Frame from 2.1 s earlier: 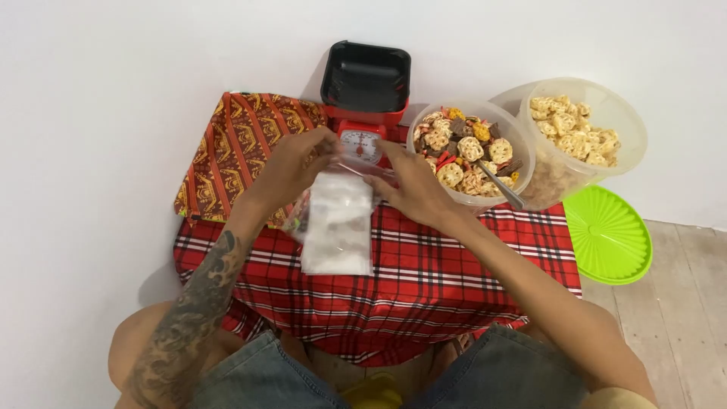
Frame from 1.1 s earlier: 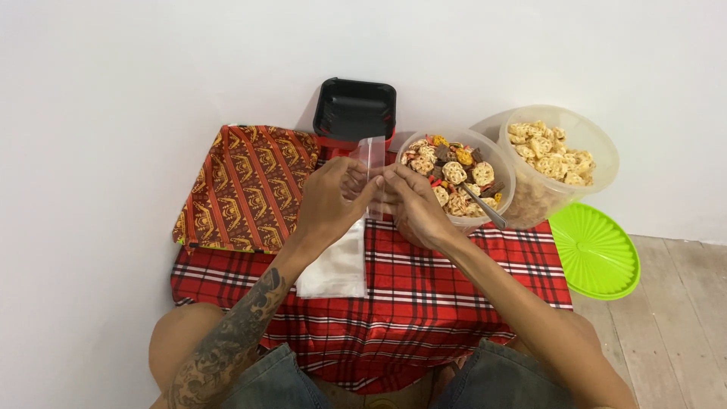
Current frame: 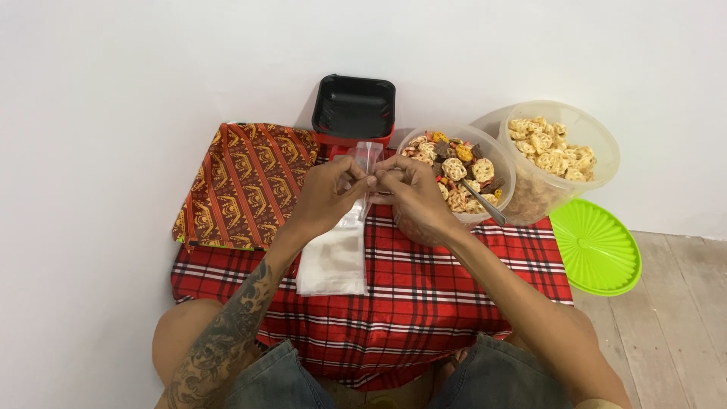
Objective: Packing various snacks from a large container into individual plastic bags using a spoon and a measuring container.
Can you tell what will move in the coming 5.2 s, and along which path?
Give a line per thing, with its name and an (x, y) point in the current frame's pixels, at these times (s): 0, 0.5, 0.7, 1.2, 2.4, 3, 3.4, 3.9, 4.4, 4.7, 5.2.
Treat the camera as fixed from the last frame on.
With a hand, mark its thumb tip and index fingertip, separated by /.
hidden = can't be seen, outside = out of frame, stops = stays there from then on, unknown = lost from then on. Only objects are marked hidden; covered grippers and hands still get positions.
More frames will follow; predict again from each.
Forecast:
left hand: (372, 180)/(367, 185) (369, 186)/(356, 190) (378, 192)/(358, 192) (376, 199)/(355, 202) (377, 202)/(353, 204) (390, 221)/(376, 166) (385, 225)/(386, 130) (385, 230)/(388, 138) (387, 211)/(378, 127) (394, 220)/(371, 123) (359, 130)/(363, 137)
right hand: (375, 172)/(370, 170) (376, 185)/(368, 173) (381, 188)/(371, 176) (379, 181)/(369, 170) (378, 198)/(369, 188) (385, 177)/(376, 167) (383, 178)/(391, 159) (391, 194)/(375, 173) (395, 186)/(373, 181) (386, 206)/(379, 192) (386, 208)/(379, 200)

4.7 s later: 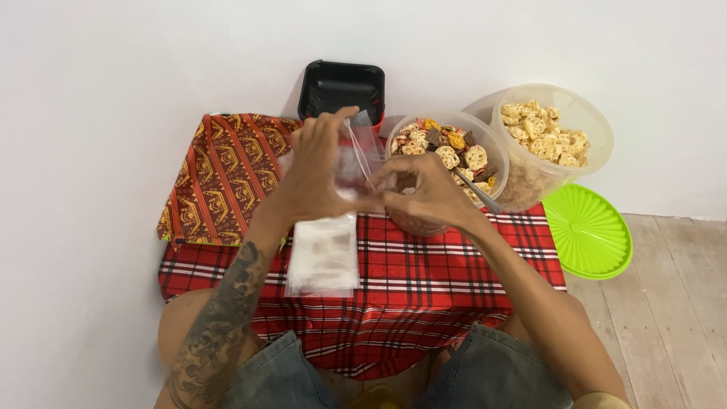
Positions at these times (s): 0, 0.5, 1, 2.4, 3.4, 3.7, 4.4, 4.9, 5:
clear plastic zip bag: (350, 165) (347, 161) (365, 170) (375, 164) (381, 163) (381, 167) (387, 166) stops
metal spoon: (476, 190) (476, 190) (476, 190) (470, 185) (500, 139) (503, 130) (424, 147) stops
left hand: (385, 212)/(359, 111) (347, 120)/(351, 127) (378, 214)/(379, 120) (397, 198)/(389, 119) (411, 200)/(391, 120) (413, 201)/(394, 121) (414, 203)/(399, 118) (415, 207)/(409, 120) (414, 205)/(409, 119)
right hand: (377, 198)/(370, 184) (377, 201)/(369, 192) (389, 174)/(370, 150) (464, 201)/(473, 186) (533, 115)/(518, 126) (540, 104)/(524, 113) (436, 136)/(421, 141) (416, 161)/(406, 164) (427, 146)/(412, 150)

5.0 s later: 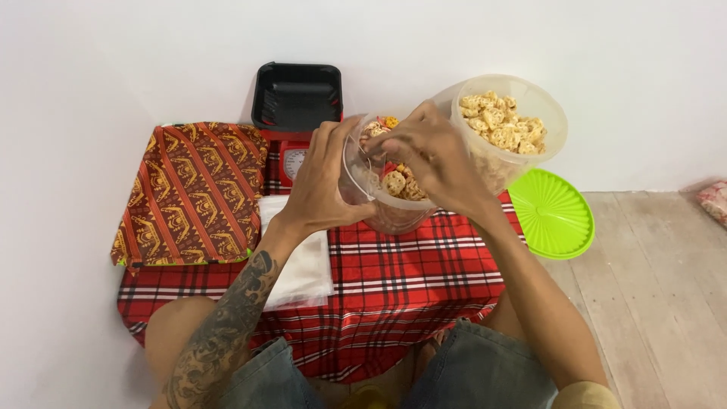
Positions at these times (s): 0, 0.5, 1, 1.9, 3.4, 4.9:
metal spoon: (375, 150) (463, 103) (451, 124) (428, 124) hidden (430, 128)
left hand: (378, 206)/(363, 119) (371, 201)/(354, 124) (363, 205)/(354, 125) (368, 205)/(352, 130) (380, 203)/(366, 117) (357, 202)/(341, 128)
right hand: (382, 147)/(368, 151) (505, 75)/(481, 88) (487, 100)/(468, 111) (465, 94)/(446, 108) (380, 142)/(378, 157) (463, 103)/(447, 114)

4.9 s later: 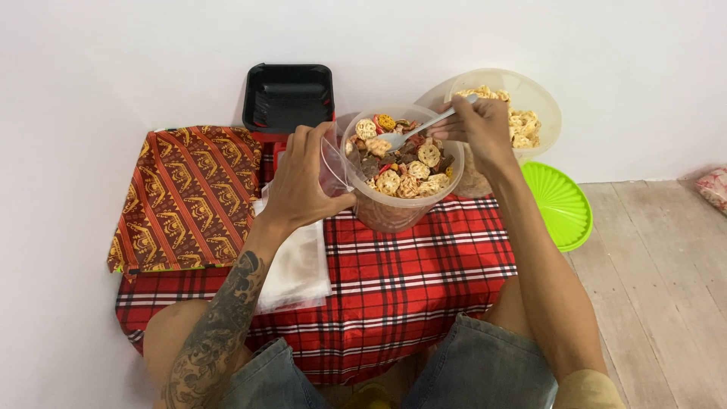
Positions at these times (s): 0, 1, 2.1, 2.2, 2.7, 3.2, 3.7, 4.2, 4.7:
metal spoon: (424, 126) hidden (461, 119) (462, 124) (451, 137) (454, 118) (353, 155) (357, 160) (381, 134)
left hand: (352, 202)/(334, 128) (357, 201)/(340, 123) (365, 196)/(346, 123) (365, 197)/(345, 125) (357, 202)/(344, 126) (360, 204)/(346, 126) (362, 204)/(349, 129) (366, 202)/(354, 126) (367, 202)/(355, 125)
right hand: (456, 100)/(440, 111) (357, 138)/(359, 156) (484, 87)/(477, 104) (490, 85)/(476, 110) (477, 104)/(459, 122) (493, 80)/(471, 97) (359, 146)/(348, 152) (361, 155)/(352, 161) (363, 156)/(347, 160)

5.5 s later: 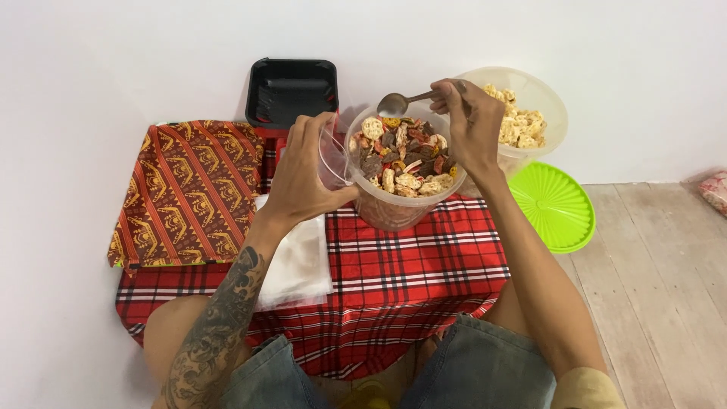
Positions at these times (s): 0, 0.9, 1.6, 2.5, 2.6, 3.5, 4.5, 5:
metal spoon: (418, 98) (429, 123) (384, 137) (355, 149) (357, 149) (449, 108) (450, 112) (373, 146)
left hand: (354, 188)/(336, 119) (356, 193)/(339, 125) (368, 198)/(346, 129) (370, 195)/(356, 117) (369, 196)/(355, 117) (365, 189)/(345, 121) (364, 196)/(343, 127) (368, 197)/(348, 129)
right hand: (447, 85)/(432, 88) (460, 96)/(444, 110) (406, 110)/(396, 130) (363, 147)/(360, 154) (368, 140)/(363, 147) (480, 80)/(465, 93) (486, 83)/(467, 96) (380, 121)/(390, 155)

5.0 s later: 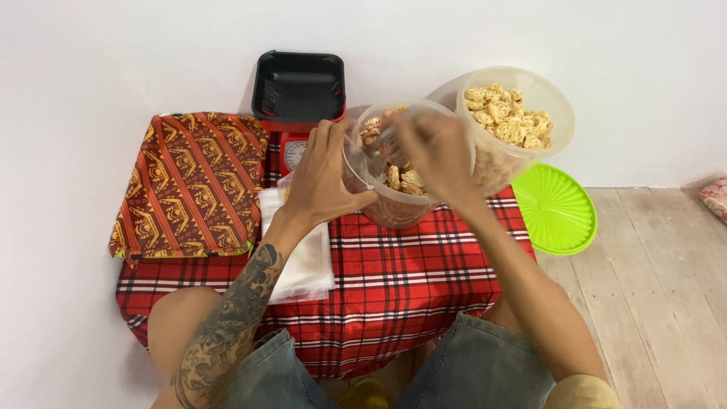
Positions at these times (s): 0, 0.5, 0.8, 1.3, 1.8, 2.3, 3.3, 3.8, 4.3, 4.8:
metal spoon: (381, 142) (357, 150) (358, 157) (366, 146) (358, 160) (373, 141) (369, 138) (371, 136) (453, 96) (444, 110)
left hand: (373, 193)/(355, 124) (373, 190)/(355, 117) (375, 189)/(358, 113) (370, 188)/(354, 113) (374, 190)/(362, 112) (372, 189)/(360, 111) (369, 189)/(361, 113) (372, 190)/(359, 113) (365, 184)/(352, 115) (366, 186)/(348, 117)
right hand: (389, 117)/(397, 151) (366, 142)/(364, 151) (365, 149)/(361, 152) (381, 136)/(368, 143) (367, 155)/(359, 159) (387, 131)/(374, 137) (384, 133)/(372, 135) (400, 123)/(384, 132) (476, 86)/(465, 89) (476, 91)/(457, 99)

